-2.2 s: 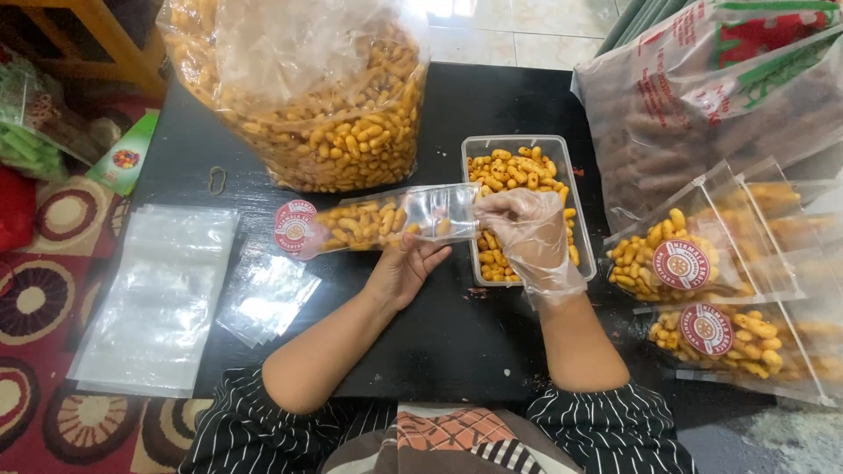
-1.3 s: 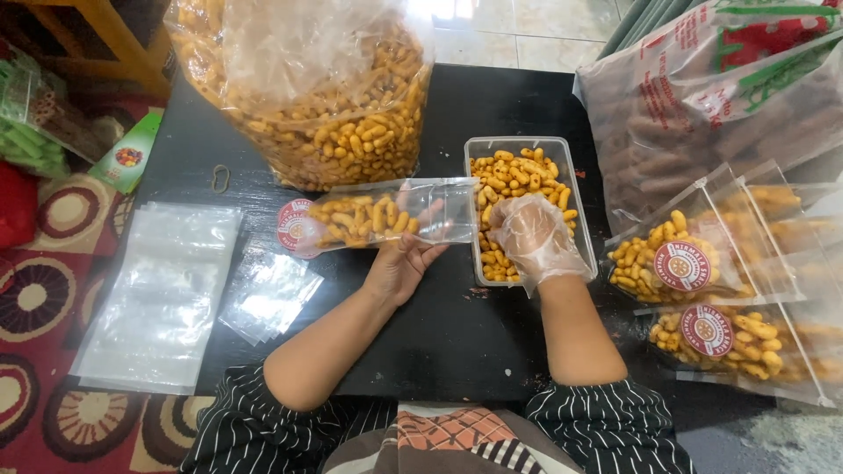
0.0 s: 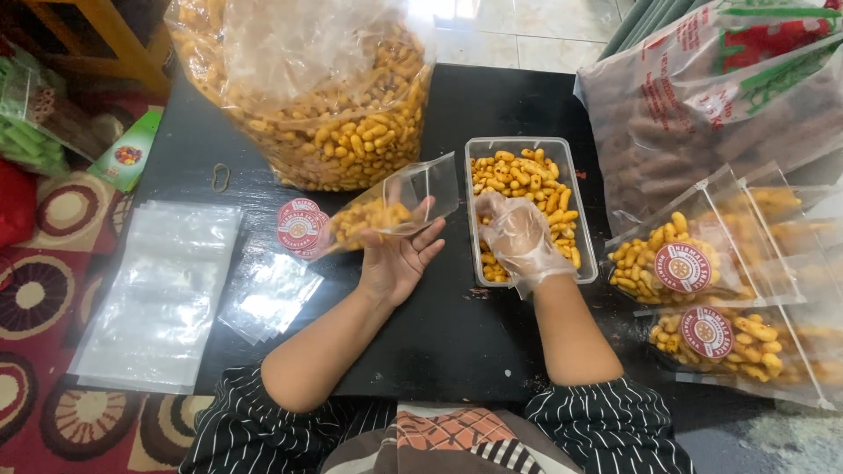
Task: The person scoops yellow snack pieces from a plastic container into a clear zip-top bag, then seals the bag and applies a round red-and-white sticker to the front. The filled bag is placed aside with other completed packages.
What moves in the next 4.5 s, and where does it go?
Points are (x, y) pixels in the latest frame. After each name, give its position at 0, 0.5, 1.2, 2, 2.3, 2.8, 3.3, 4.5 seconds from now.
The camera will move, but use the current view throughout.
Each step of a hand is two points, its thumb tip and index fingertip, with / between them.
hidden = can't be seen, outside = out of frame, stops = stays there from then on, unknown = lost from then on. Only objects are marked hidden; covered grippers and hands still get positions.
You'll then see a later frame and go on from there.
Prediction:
left hand: (352, 231)/(412, 196) (399, 232)/(420, 224) (414, 230)/(422, 236) (417, 233)/(430, 230) (418, 235)/(427, 231) (415, 231)/(427, 226) (415, 234)/(430, 230) (412, 234)/(427, 222)
right hand: (474, 229)/(470, 211) (496, 229)/(490, 218) (501, 217)/(506, 208) (500, 217)/(500, 199) (485, 208)/(485, 198) (508, 250)/(508, 245) (501, 221)/(506, 203) (486, 207)/(497, 194)

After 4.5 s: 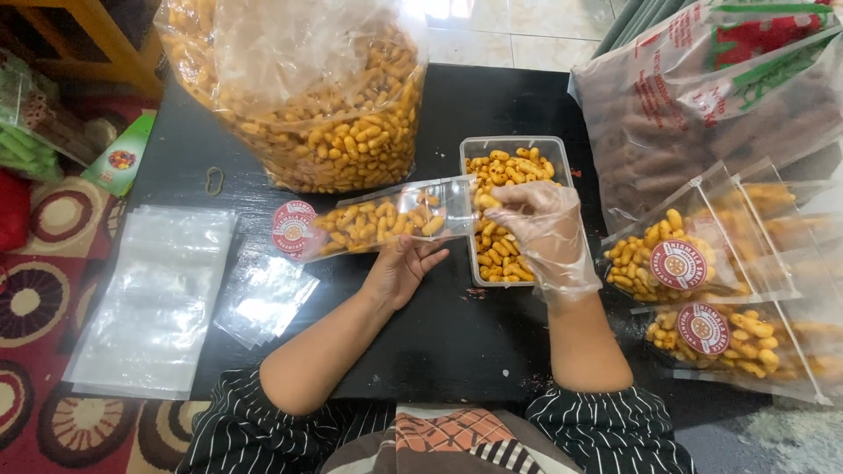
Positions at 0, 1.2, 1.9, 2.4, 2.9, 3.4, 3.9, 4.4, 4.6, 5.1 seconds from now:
clear zip-top bag of yellow snacks: (391, 219) (390, 212) (395, 218) (395, 217) (398, 220) (397, 218) (397, 219) (403, 219) (420, 189) (415, 214)
left hand: (408, 236)/(423, 224) (369, 230)/(420, 208) (404, 231)/(420, 243) (402, 228)/(419, 237) (413, 232)/(419, 246) (411, 231)/(419, 245) (413, 232)/(423, 243) (395, 236)/(442, 239) (451, 264)/(459, 233) (440, 263)/(425, 190)
right hand: (482, 209)/(492, 196) (511, 221)/(510, 213) (484, 207)/(494, 197) (505, 232)/(510, 222) (483, 210)/(490, 202) (495, 226)/(493, 221) (489, 205)/(498, 190) (484, 215)/(469, 214) (492, 205)/(483, 209) (490, 212)/(484, 227)

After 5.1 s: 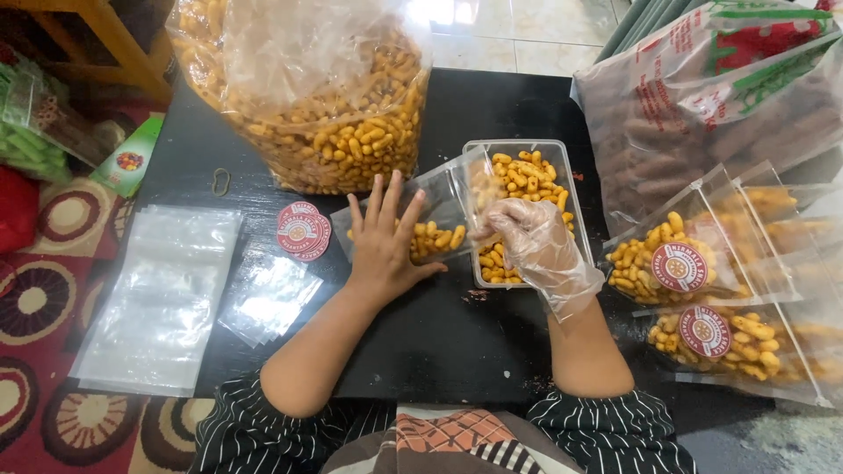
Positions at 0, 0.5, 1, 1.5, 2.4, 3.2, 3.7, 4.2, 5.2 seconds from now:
clear zip-top bag of yellow snacks: (416, 215) (421, 217) (426, 222) (428, 223) (432, 226) (430, 227) (420, 203) (426, 217) (429, 221)
left hand: (441, 264)/(426, 191) (431, 255)/(415, 185) (434, 262)/(423, 191) (434, 265)/(426, 195) (438, 269)/(431, 199) (438, 271)/(432, 200) (442, 254)/(391, 179) (443, 260)/(422, 190) (443, 267)/(429, 195)
right hand: (490, 213)/(484, 228) (539, 186)/(535, 181) (526, 216)/(525, 206) (524, 219)/(522, 205) (544, 197)/(529, 178) (498, 211)/(504, 190) (518, 217)/(524, 207) (522, 193)/(529, 180) (526, 207)/(533, 199)

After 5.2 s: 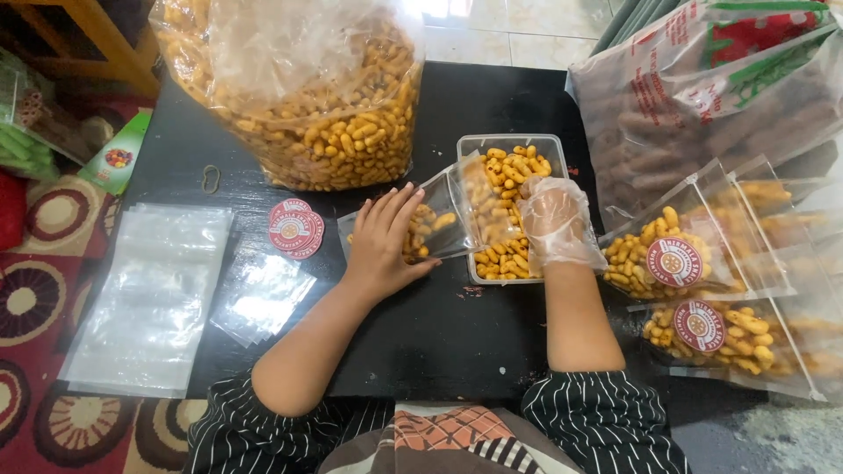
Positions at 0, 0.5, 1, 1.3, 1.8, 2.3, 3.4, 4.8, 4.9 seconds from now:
left hand: (438, 264)/(422, 191) (437, 266)/(423, 192) (435, 268)/(423, 194) (436, 268)/(424, 193) (435, 267)/(424, 193) (434, 266)/(422, 192) (434, 266)/(422, 193) (439, 259)/(416, 186) (439, 254)/(403, 180)
right hand: (521, 202)/(528, 194) (518, 201)/(522, 190) (491, 204)/(499, 192) (505, 206)/(504, 201) (509, 201)/(507, 190) (499, 205)/(504, 191) (498, 213)/(501, 199) (520, 201)/(520, 189) (538, 210)/(538, 200)

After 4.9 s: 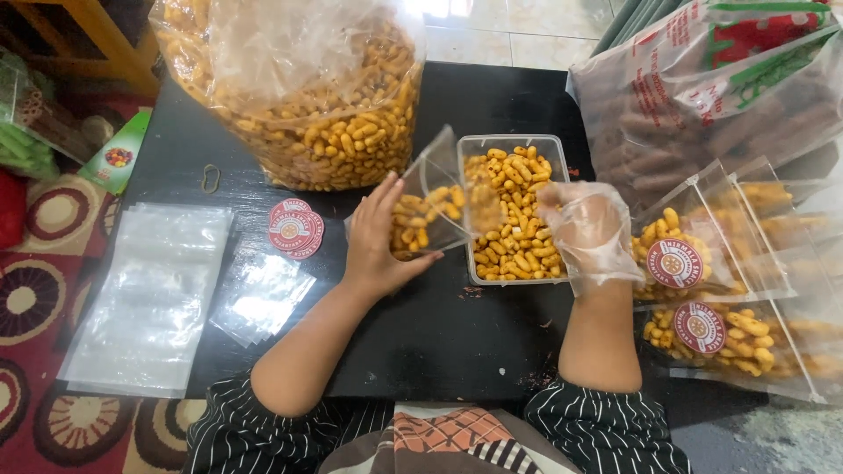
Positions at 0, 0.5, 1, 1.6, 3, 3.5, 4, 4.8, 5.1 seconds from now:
left hand: (439, 254)/(402, 181) (443, 261)/(404, 181) (440, 267)/(424, 192) stops
right hand: (538, 211)/(538, 200) (527, 228)/(524, 223) (497, 212)/(511, 190) (521, 225)/(524, 222) (525, 225)/(537, 222) (512, 205)/(518, 183) (538, 200)/(538, 194) (504, 214)/(507, 197) (521, 193)/(516, 187)

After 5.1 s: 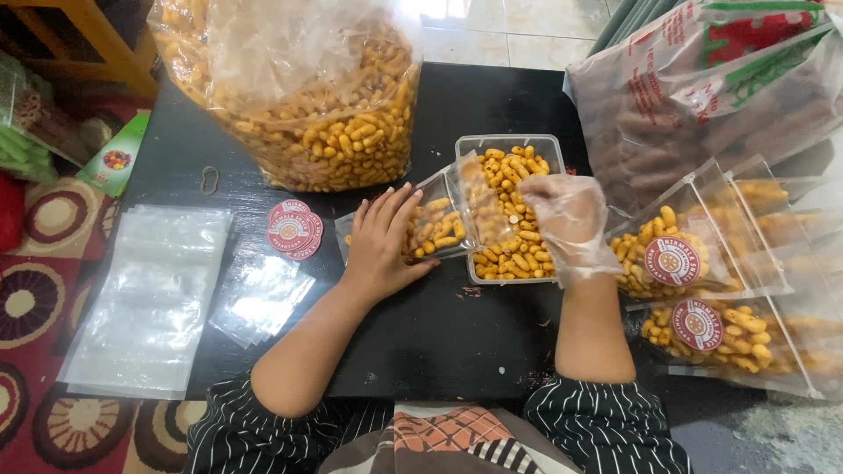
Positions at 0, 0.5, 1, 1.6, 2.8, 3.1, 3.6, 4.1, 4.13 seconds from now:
clear zip-top bag of yellow snacks: (423, 217) (422, 218) (423, 219) (423, 219) (388, 200) (398, 207) (421, 210) stops
left hand: (434, 265)/(420, 192) (434, 264)/(420, 192) (434, 266)/(422, 193) (435, 265)/(422, 193) (426, 252)/(358, 176) (429, 265)/(368, 178) (438, 257)/(397, 179) (436, 266)/(414, 187) (436, 266)/(415, 188)
right hand: (519, 192)/(514, 186) (511, 218)/(511, 219) (496, 211)/(506, 197) (529, 213)/(528, 203) (562, 196)/(553, 188) (529, 217)/(528, 200) (507, 224)/(505, 212) (508, 201)/(520, 179) (505, 203)/(519, 180)

